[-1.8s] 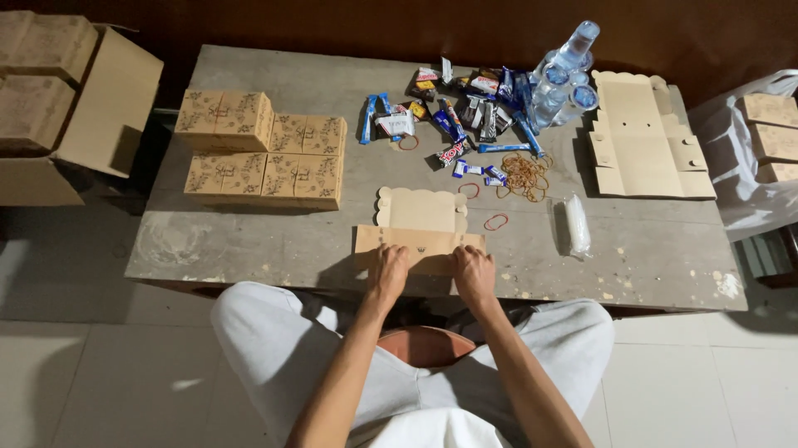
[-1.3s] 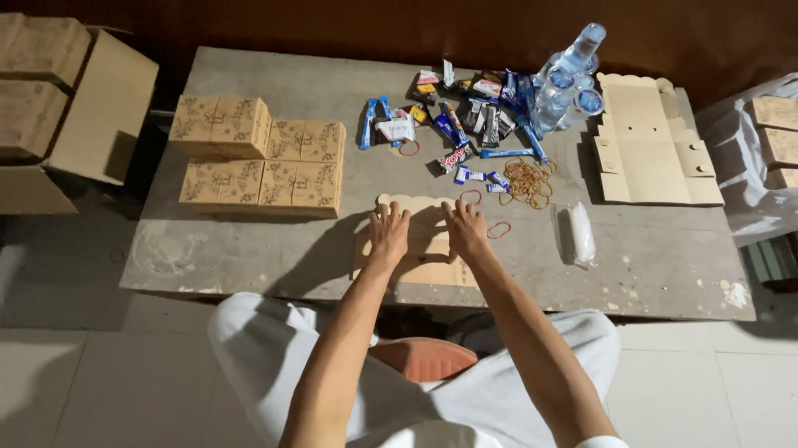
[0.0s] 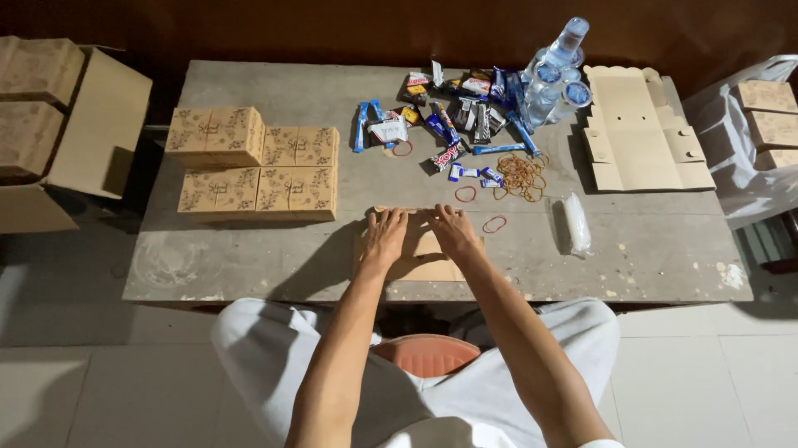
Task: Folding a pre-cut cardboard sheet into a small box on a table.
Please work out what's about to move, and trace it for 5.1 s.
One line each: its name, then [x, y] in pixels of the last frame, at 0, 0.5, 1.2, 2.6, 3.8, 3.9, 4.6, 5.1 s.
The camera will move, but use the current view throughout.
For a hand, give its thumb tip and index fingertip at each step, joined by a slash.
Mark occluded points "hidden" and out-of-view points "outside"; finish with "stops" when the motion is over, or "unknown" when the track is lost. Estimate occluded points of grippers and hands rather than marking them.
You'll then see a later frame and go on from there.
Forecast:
left hand: [391, 244]/[404, 215] [395, 251]/[404, 220] [396, 237]/[409, 214] [414, 239]/[417, 209] [398, 255]/[385, 214] [399, 255]/[381, 212] [402, 256]/[378, 208] [394, 252]/[379, 207]
right hand: [449, 252]/[427, 219] [451, 258]/[426, 218] [440, 237]/[427, 219] [451, 252]/[458, 212] [450, 254]/[460, 209] [449, 253]/[461, 209] [449, 258]/[455, 198] [449, 260]/[403, 212]

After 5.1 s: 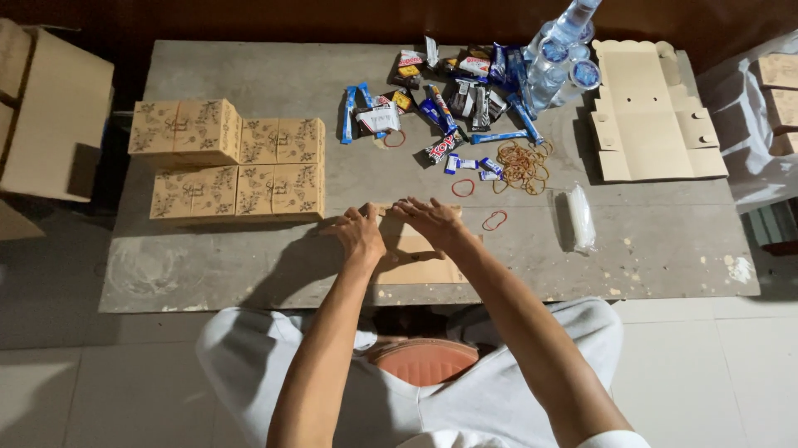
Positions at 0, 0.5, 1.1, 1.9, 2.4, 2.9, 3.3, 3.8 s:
left hand: [386, 255]/[368, 206] [386, 256]/[367, 207] [395, 259]/[367, 206] [390, 258]/[368, 209] [375, 247]/[370, 199] [426, 279]/[421, 234] [421, 264]/[430, 237] [425, 292]/[427, 289]
right hand: [444, 258]/[395, 208] [444, 260]/[409, 207] [443, 257]/[445, 203] [430, 211]/[429, 207] [415, 215]/[423, 195] [430, 205]/[430, 200] [426, 196]/[423, 192] [430, 179]/[423, 178]

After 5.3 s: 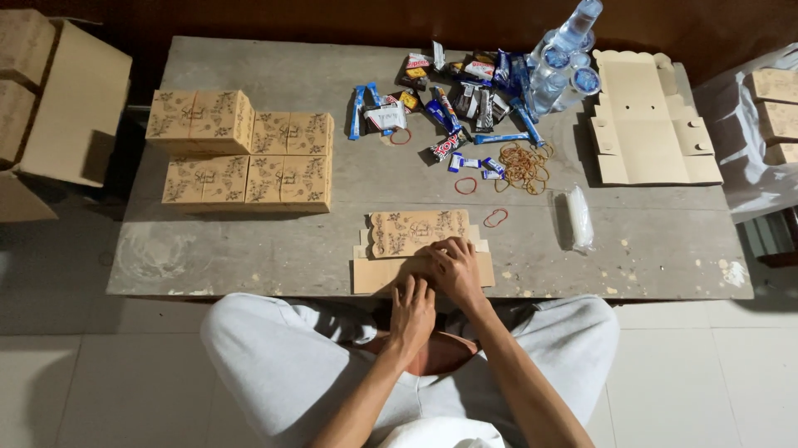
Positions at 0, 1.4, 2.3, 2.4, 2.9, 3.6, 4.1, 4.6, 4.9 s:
left hand: [430, 304]/[428, 297] [414, 258]/[414, 218] [420, 246]/[413, 214] [419, 247]/[414, 214] [420, 245]/[414, 216] [459, 234]/[446, 212] [424, 230]/[415, 210] [410, 233]/[399, 210] [407, 233]/[389, 210]
right hand: [433, 259]/[426, 250] [425, 254]/[423, 240] [413, 234]/[423, 210] [416, 235]/[428, 210] [425, 235]/[446, 209] [438, 243]/[445, 213] [427, 237]/[446, 211] stops

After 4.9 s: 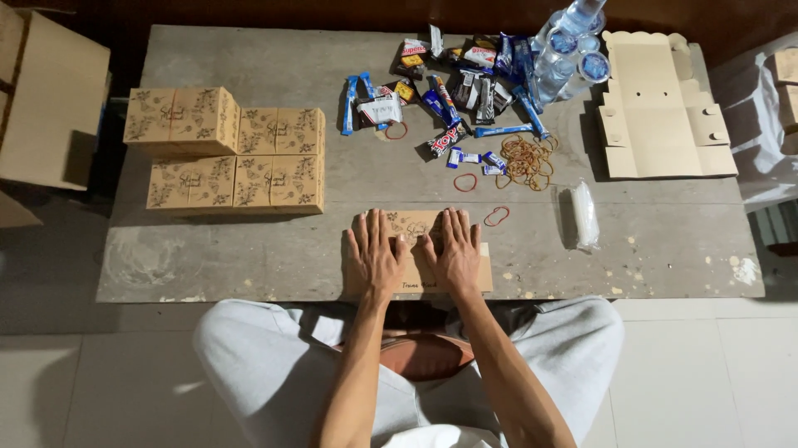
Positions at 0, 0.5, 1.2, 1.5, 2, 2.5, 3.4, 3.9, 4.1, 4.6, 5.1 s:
left hand: [403, 236]/[384, 213] [399, 238]/[376, 214] [393, 243]/[374, 215] [398, 239]/[374, 214] [400, 240]/[377, 216] [376, 241]/[360, 217] [421, 276]/[419, 250] [401, 311]/[414, 281] [427, 307]/[419, 282] [430, 311]/[413, 294] [426, 326]/[412, 306]
right hand: [423, 238]/[445, 212] [426, 235]/[452, 211] [389, 235]/[398, 212] [430, 236]/[441, 214] [420, 264]/[426, 224] [415, 254]/[411, 230] [435, 209]/[419, 196] [440, 201]/[418, 187] [440, 201]/[421, 187] [446, 250]/[422, 230] [438, 277]/[418, 254]

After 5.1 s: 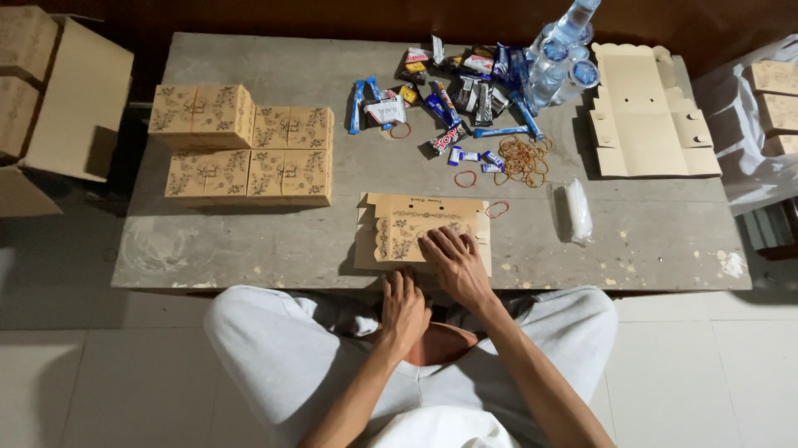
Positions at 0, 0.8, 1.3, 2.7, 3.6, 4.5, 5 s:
left hand: [428, 310]/[415, 291] [431, 309]/[414, 279] [423, 257]/[421, 244] [420, 234]/[411, 199] [417, 227]/[408, 198] [423, 225]/[411, 198] [461, 224]/[457, 199]
right hand: [439, 261]/[421, 238] [418, 271]/[420, 243] [427, 269]/[421, 244] [397, 215]/[409, 194] [410, 217]/[415, 196] [455, 219]/[465, 194] [457, 223]/[463, 197]

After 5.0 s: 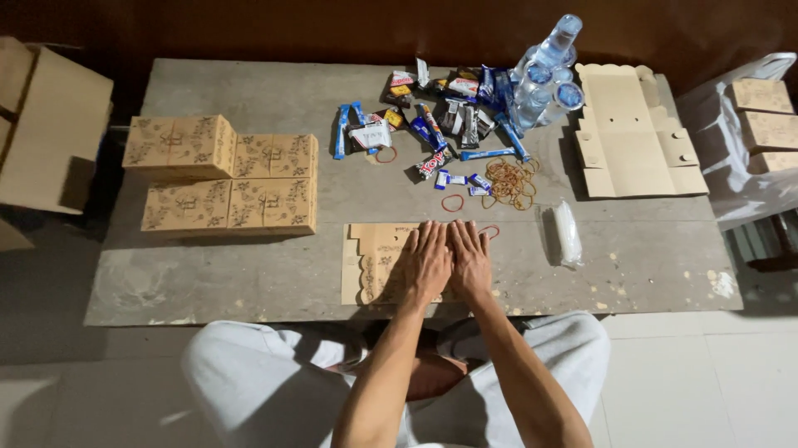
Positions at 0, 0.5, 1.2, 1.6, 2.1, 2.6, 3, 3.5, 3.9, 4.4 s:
left hand: [450, 252]/[444, 227] [425, 254]/[424, 229] [380, 250]/[373, 226] [372, 251]/[363, 227] [375, 261]/[365, 228] [373, 251]/[363, 228] [372, 251]/[364, 227] [373, 252]/[364, 227] [374, 251]/[364, 228] [379, 254]/[364, 229]
right hand: [445, 250]/[450, 224] [446, 247]/[451, 223] [446, 247]/[451, 222] [440, 251]/[449, 222] [363, 258]/[368, 234] [382, 249]/[391, 228] [409, 248]/[417, 225] [433, 249]/[449, 224] stops

